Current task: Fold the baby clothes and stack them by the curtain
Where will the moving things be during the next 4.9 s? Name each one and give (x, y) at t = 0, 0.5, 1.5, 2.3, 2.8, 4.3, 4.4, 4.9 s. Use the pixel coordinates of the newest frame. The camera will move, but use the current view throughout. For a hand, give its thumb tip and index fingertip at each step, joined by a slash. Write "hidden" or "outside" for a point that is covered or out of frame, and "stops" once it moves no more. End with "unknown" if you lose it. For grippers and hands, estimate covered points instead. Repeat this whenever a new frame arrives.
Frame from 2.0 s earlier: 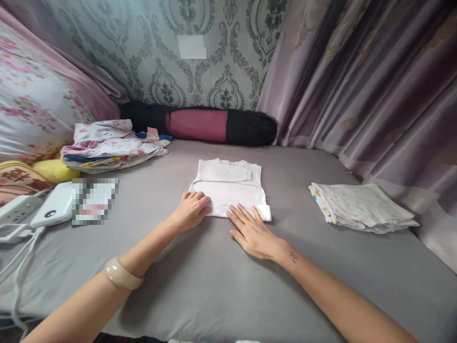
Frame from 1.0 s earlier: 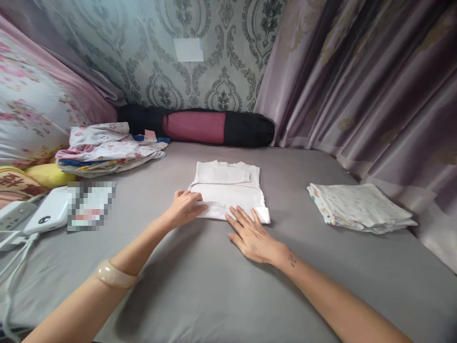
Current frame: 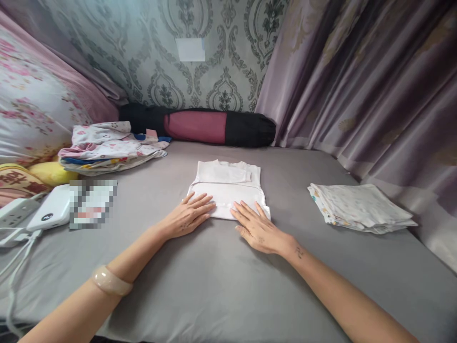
left hand: (208, 217)/(217, 206) (203, 213)/(211, 201) (201, 215)/(205, 202) (208, 206)/(209, 206) (178, 214)/(198, 204) (196, 177)/(197, 180) stops
right hand: (236, 228)/(230, 210) (241, 227)/(234, 211) (255, 225)/(247, 208) (256, 217)/(248, 213) (270, 215)/(253, 208) (263, 183)/(263, 184) stops

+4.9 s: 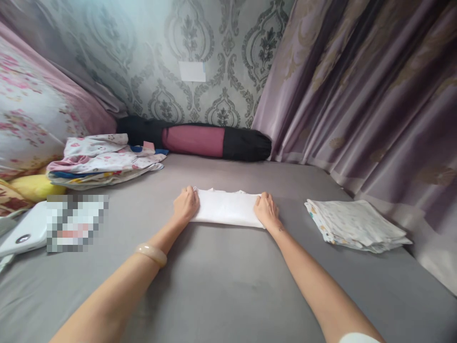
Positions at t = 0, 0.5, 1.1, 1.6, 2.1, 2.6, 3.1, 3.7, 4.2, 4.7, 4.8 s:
left hand: (195, 192)/(194, 194) (206, 193)/(203, 187) (223, 207)/(224, 196) (223, 207)/(222, 196) (220, 208)/(216, 195) (217, 207)/(214, 194) (211, 204)/(207, 194) (202, 203)/(198, 193) (196, 199)/(197, 192) (190, 200)/(194, 192) (190, 200)/(194, 193)
right hand: (260, 197)/(260, 198) (251, 194)/(252, 188) (227, 208)/(225, 194) (227, 208)/(226, 195) unknown

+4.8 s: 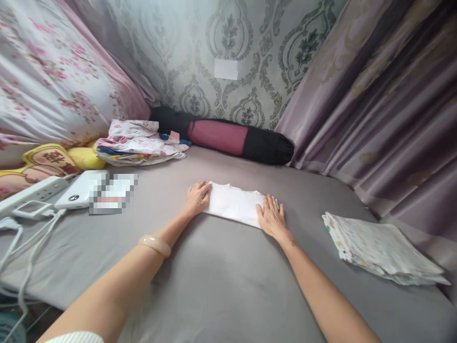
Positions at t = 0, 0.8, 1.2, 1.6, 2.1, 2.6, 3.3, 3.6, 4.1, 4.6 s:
left hand: (208, 191)/(212, 185) (208, 191)/(213, 185) (208, 189)/(212, 186) (207, 189)/(212, 186) (205, 188)/(211, 186) (203, 187)/(209, 184) (198, 184)/(205, 182) (198, 181)/(204, 182) (203, 183)/(209, 182) (210, 197)/(218, 189)
right hand: (259, 206)/(265, 197) (241, 204)/(246, 194) (236, 201)/(241, 192) (227, 200)/(233, 191) (221, 197)/(227, 187) (216, 196)/(223, 187) (206, 193)/(213, 184) (203, 191)/(208, 182) (207, 190)/(211, 182) (219, 196)/(222, 187)

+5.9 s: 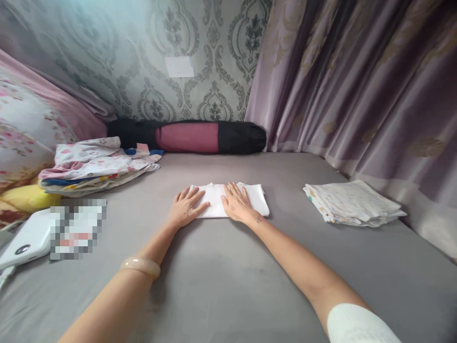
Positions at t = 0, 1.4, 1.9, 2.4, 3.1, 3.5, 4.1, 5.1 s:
left hand: (207, 204)/(204, 192) (207, 200)/(207, 194) (201, 190)/(203, 190) (201, 183)/(201, 180) (190, 207)/(202, 206) (192, 217)/(201, 216) (222, 200)/(222, 190) (222, 198)/(220, 189)
right hand: (223, 196)/(225, 186) (247, 194)/(247, 190) (250, 189)/(248, 186) (255, 184)/(252, 181) (264, 203)/(254, 204) (265, 212)/(254, 213) (226, 199)/(224, 187) (229, 198)/(227, 188)

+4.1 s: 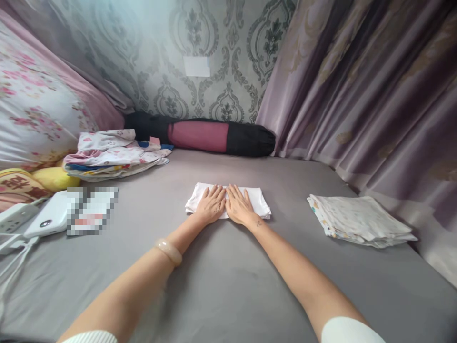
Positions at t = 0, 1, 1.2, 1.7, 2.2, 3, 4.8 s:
white baby shirt: (228, 201) (227, 204) (228, 204) (226, 204) (226, 203) (228, 204) (270, 201)
left hand: (224, 201)/(225, 190) (224, 199)/(223, 190) (223, 200)/(223, 190) (214, 199)/(214, 189) (213, 198)/(211, 188) (207, 195)/(206, 187) (252, 184)/(242, 184)
right hand: (227, 201)/(227, 189) (231, 200)/(230, 190) (231, 200)/(231, 189) (240, 200)/(241, 190) (242, 198)/(243, 190) (253, 196)/(253, 189) (310, 200)/(309, 199)

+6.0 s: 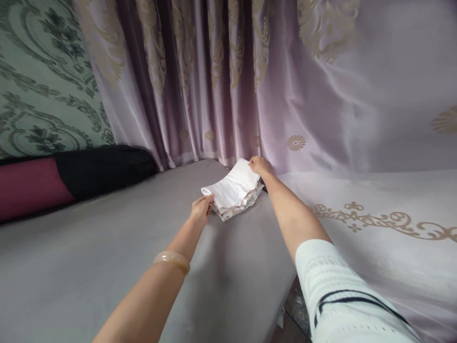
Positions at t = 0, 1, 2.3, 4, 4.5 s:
white baby shirt: (233, 187) (226, 191) (232, 190) (186, 203) (186, 203)
left hand: (218, 192)/(212, 199) (221, 208)/(221, 214) (39, 290)/(39, 300) unknown
right hand: (250, 164)/(249, 163) (240, 177)/(241, 178) (215, 193)/(216, 188) (118, 273)/(125, 251) (118, 272)/(124, 252)

